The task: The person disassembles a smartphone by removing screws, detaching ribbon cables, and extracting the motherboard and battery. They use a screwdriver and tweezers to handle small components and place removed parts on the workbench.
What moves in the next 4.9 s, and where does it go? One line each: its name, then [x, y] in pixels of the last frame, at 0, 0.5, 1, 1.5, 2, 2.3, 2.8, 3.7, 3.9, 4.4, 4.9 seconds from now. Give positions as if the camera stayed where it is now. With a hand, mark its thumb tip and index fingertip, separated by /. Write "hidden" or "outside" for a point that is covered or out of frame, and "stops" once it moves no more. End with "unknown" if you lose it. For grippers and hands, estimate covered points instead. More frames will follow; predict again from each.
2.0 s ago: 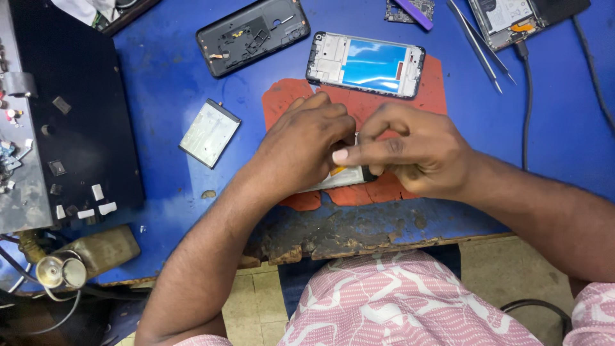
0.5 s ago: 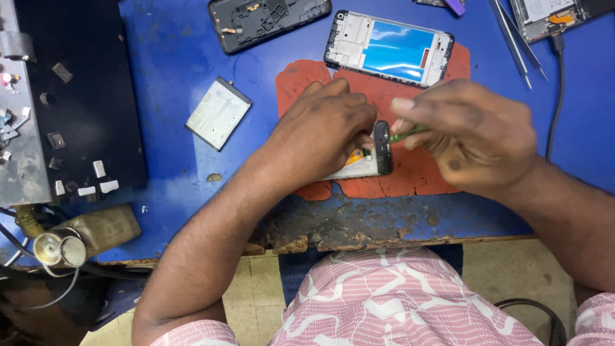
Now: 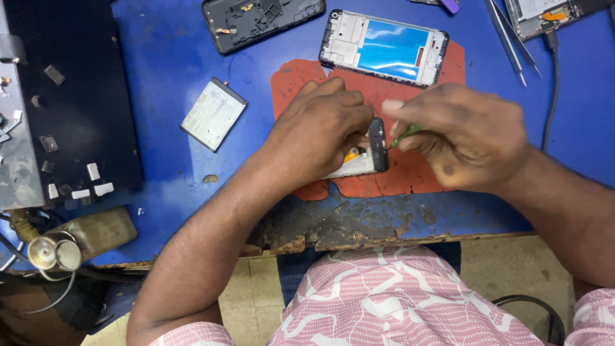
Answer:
opened phone chassis with orange ribbon cable: [344, 163] [352, 157] [369, 152] [380, 142] [399, 136] [433, 122] [464, 102] hidden [405, 123] [348, 142] [343, 143]
green precision screwdriver: [408, 133] [406, 130] hidden hidden hidden hidden hidden hidden [512, 63] [390, 137] hidden
left hand: [365, 139]/[364, 130] [369, 136]/[371, 124] [376, 134]/[378, 123] [380, 124]/[383, 116] [391, 118]/[396, 104] [410, 107]/[414, 94] [433, 94]/[433, 74] [578, 18]/outside [417, 123]/[420, 101] [364, 123]/[366, 113] [354, 117]/[355, 110]
right hand: [393, 139]/[389, 105] [404, 128]/[389, 108] [407, 161]/[404, 150] [445, 121]/[405, 116] [473, 111]/[420, 108] [517, 100]/[455, 86] [553, 76]/[503, 36] unknown

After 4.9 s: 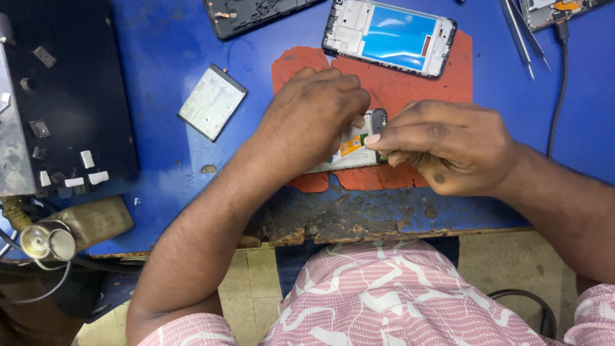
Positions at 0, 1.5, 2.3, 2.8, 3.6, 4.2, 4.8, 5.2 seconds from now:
opened phone chassis with orange ribbon cable: [340, 152] [317, 126] [317, 126] [317, 126] [342, 140] [336, 136] [327, 128] [327, 128]
green precision screwdriver: hidden hidden hidden hidden [415, 108] [444, 75] [474, 40] [449, 21]
left hand: [354, 120]/[355, 112] [294, 64]/[276, 59] [332, 29]/[315, 29] [346, 65]/[343, 56] [365, 129]/[374, 112] [346, 116]/[366, 92] [312, 61]/[310, 46] [303, 60]/[288, 52]
right hand: [390, 150]/[378, 142] [382, 167]/[353, 171] [414, 146]/[369, 146] [417, 147]/[367, 142] [414, 118]/[401, 96] [410, 133]/[389, 125] [454, 66]/[498, 5] [456, 52]/[448, 11]

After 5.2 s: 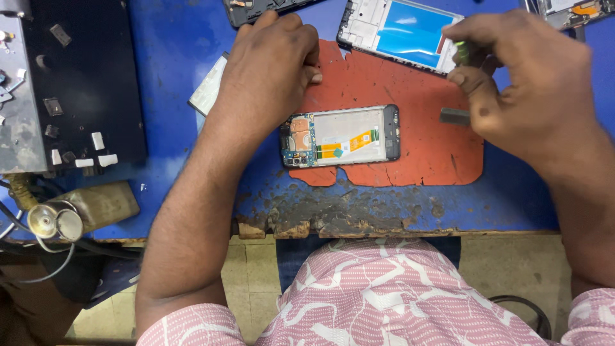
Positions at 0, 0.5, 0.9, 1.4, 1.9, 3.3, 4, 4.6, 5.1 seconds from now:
opened phone chassis with orange ribbon cable: [340, 136] [350, 135] [361, 149] [362, 150] [366, 151] [361, 152] [358, 150] [359, 149] [360, 69]
green precision screwdriver: [462, 54] [434, 87] [418, 83] stops
thin metal pry blade: [455, 116] [455, 116] [444, 117] [423, 120] [399, 124] [405, 119] [433, 103] [439, 106] [444, 109]
small black speaker cover: [392, 132] [392, 132] [392, 132] [392, 132] [383, 142] [386, 147] [417, 134] [415, 144] [415, 144]
blue motherboard with copper shield: [300, 139] hidden hidden hidden hidden hidden hidden hidden [309, 48]
small blue charging board with white cable: hidden hidden hidden hidden hidden hidden [387, 139] [396, 146] [421, 102]
left hand: [320, 72]/[307, 65] [356, 144]/[356, 96] [360, 177]/[364, 112] [360, 177]/[365, 109] [360, 174]/[371, 102] [364, 172]/[375, 116] [360, 175]/[374, 110] [359, 137]/[376, 101] [281, 11]/outside
right hand: [466, 71]/[460, 37] [444, 98]/[443, 73] [448, 127]/[461, 108] [433, 126]/[428, 102] [408, 137]/[406, 117] [406, 126]/[396, 121] [427, 114]/[425, 92] [400, 124]/[393, 94] [440, 76]/[438, 45]

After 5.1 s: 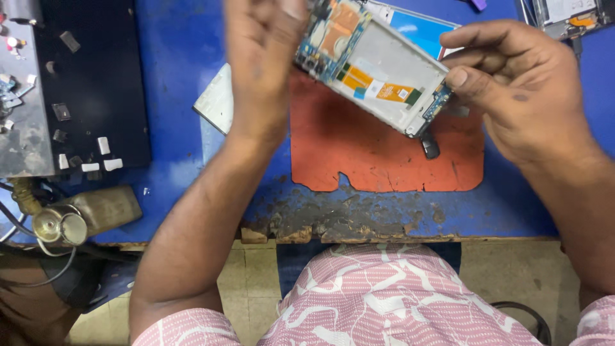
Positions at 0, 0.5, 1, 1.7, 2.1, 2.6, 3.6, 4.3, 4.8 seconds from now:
opened phone chassis with orange ribbon cable: [373, 67] [359, 76] [366, 90] [371, 94] [372, 96] [370, 112] [375, 155] [378, 160] [376, 151]
blue motherboard with copper shield: [332, 37] [338, 41] [361, 52] [367, 55] [367, 53] [370, 70] [389, 128] [396, 132] [395, 115]
small blue charging board with white cable: [437, 102] [401, 139] [391, 157] [390, 162] [392, 164] [374, 175] [356, 201] [357, 209] [363, 206]
left hand: [295, 3]/outside [366, 85]/[362, 17] [377, 102]/[374, 15] [376, 98]/[380, 21] [377, 93]/[377, 30] [374, 107]/[388, 44] [377, 155]/[407, 106] [379, 156]/[414, 112] [382, 148]/[408, 91]
right hand: [455, 77]/[453, 44] [425, 117]/[433, 79] [422, 136]/[435, 109] [422, 145]/[438, 125] [424, 148]/[442, 133] [422, 137]/[432, 126] [435, 98]/[420, 105] [439, 103]/[428, 110] [444, 106]/[434, 104]

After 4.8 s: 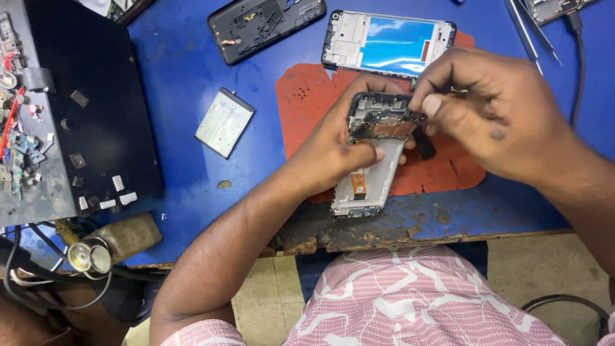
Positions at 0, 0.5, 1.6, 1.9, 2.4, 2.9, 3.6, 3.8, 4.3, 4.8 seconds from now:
opened phone chassis with orange ribbon cable: [372, 156] [371, 158] [350, 128] [347, 123] [349, 125] [353, 132] [334, 113] [334, 113] [331, 107] [332, 103]
blue motherboard with copper shield: [384, 119] [383, 115] [409, 80] [425, 86] [400, 87] [393, 99] [365, 71] [366, 71] [359, 56] [357, 52]
small blue charging board with white cable: [363, 211] [367, 220] [366, 191] [367, 185] [365, 184] [368, 185] [366, 164] [366, 163] [367, 154] [372, 152]
left hand: [377, 152]/[397, 93] [373, 154]/[394, 87] [349, 123]/[356, 57] [344, 119]/[349, 56] [350, 114]/[350, 48] [371, 113]/[364, 66] [344, 86]/[330, 38] [345, 87]/[329, 37] [336, 80]/[315, 31] [338, 74]/[314, 31]
right hand: [431, 105]/[421, 104] [418, 107]/[403, 92] [441, 76]/[436, 50] [457, 76]/[454, 61] [426, 80]/[413, 60] [411, 93]/[397, 73] [420, 84]/[412, 60] [419, 85]/[413, 64] [411, 105]/[412, 92] [388, 139]/[388, 132]

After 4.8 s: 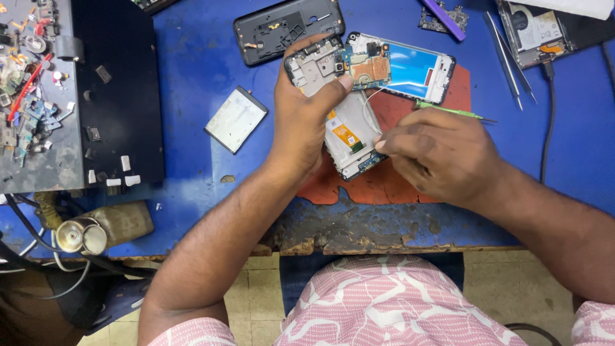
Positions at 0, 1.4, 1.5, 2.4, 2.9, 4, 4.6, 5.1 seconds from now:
opened phone chassis with orange ribbon cable: [336, 111] [332, 114] [332, 114] [333, 112] [329, 97] [337, 97] [341, 99] [333, 95]
blue motherboard with copper shield: [365, 65] [358, 71] [357, 70] [363, 69] [354, 49] [358, 48] [363, 52] [356, 49]
small blue charging board with white cable: [370, 161] hidden hidden [360, 166] [363, 149] [363, 151] [368, 151] [401, 160]
left hand: [346, 83]/[326, 42] [339, 85]/[318, 44] [338, 85]/[317, 44] [342, 86]/[325, 42] [332, 64]/[310, 26] [336, 61]/[321, 37] [344, 63]/[326, 30] [339, 62]/[315, 22]
right hand: [387, 150]/[390, 142] [368, 170]/[370, 166] [370, 170]/[371, 165] [382, 160]/[377, 150] [388, 148]/[383, 142] [372, 160]/[373, 166] [383, 146]/[404, 145] [423, 106]/[421, 97]

